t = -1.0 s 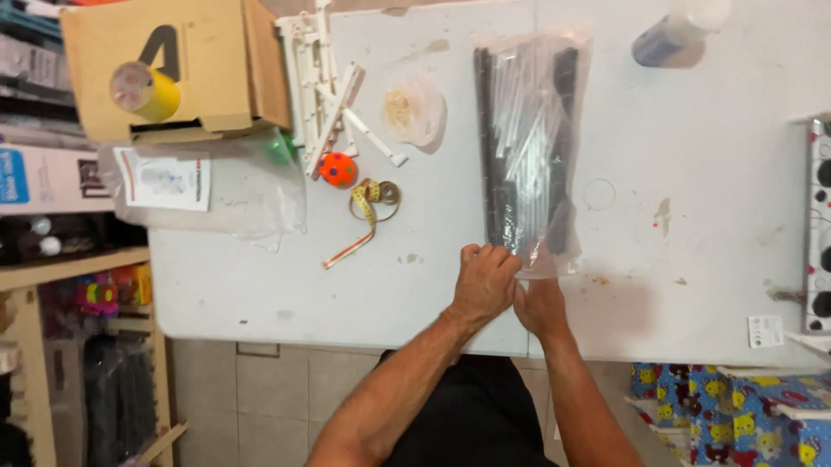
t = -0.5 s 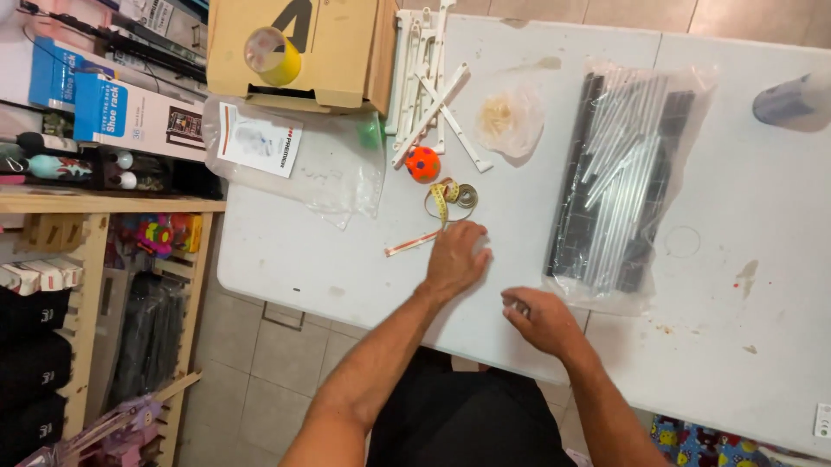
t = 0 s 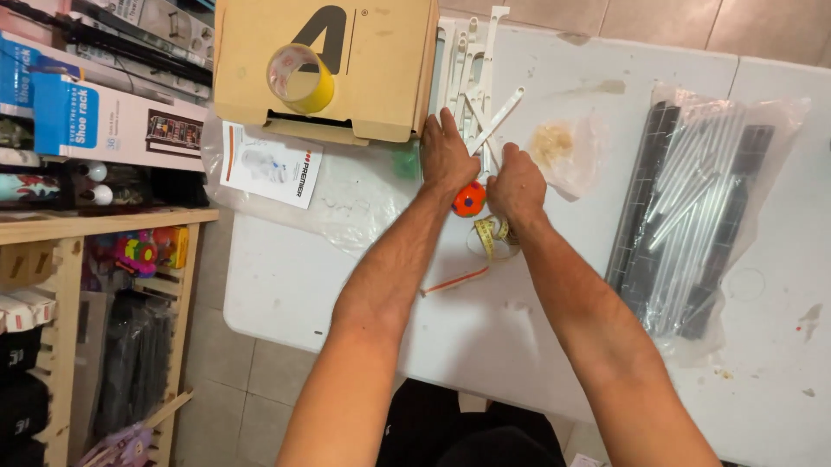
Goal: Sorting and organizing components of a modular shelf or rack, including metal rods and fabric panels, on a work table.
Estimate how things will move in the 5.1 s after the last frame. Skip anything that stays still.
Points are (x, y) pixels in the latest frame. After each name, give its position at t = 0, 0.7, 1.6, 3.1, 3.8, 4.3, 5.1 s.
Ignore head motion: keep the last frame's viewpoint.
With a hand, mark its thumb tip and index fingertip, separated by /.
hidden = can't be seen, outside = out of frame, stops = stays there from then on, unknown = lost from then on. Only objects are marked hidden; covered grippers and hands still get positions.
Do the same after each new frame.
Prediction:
bundle of white plastic rack brackets: (470, 101) (492, 108) (585, 357) (614, 440) (648, 409) (654, 390) (644, 385)
clear plastic bag of metal rods and black panels: (695, 221) (695, 221) (695, 221) (677, 241) (685, 244) (681, 243) (684, 250)
orange ball with blue spots: (469, 200) (454, 217) (373, 241) stops
left hand: (476, 161)/(444, 110) (492, 142)/(474, 128) (584, 354)/(581, 323) (631, 357)/(645, 343) (653, 353)/(643, 353) (649, 351)/(642, 354) (629, 346)/(634, 351)
right hand: (492, 183)/(504, 160) (476, 129)/(504, 137) (563, 355)/(575, 309) (593, 437)/(600, 412) (616, 408)/(631, 387) (622, 382)/(633, 356) (616, 383)/(626, 360)

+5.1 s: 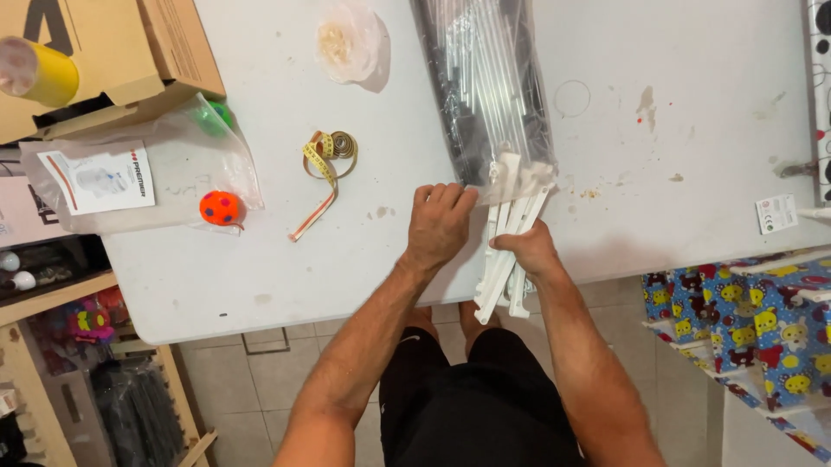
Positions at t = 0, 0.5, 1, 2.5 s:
bundle of white plastic rack brackets: (512, 236) (500, 183) (491, 126) (492, 119)
left hand: (463, 200)/(469, 204) (506, 198)/(507, 201) (491, 209)/(503, 207) (482, 217)/(478, 214)
right hand: (488, 246)/(500, 223) (479, 193)/(485, 175) (486, 133)/(495, 104) (506, 216)/(520, 202)

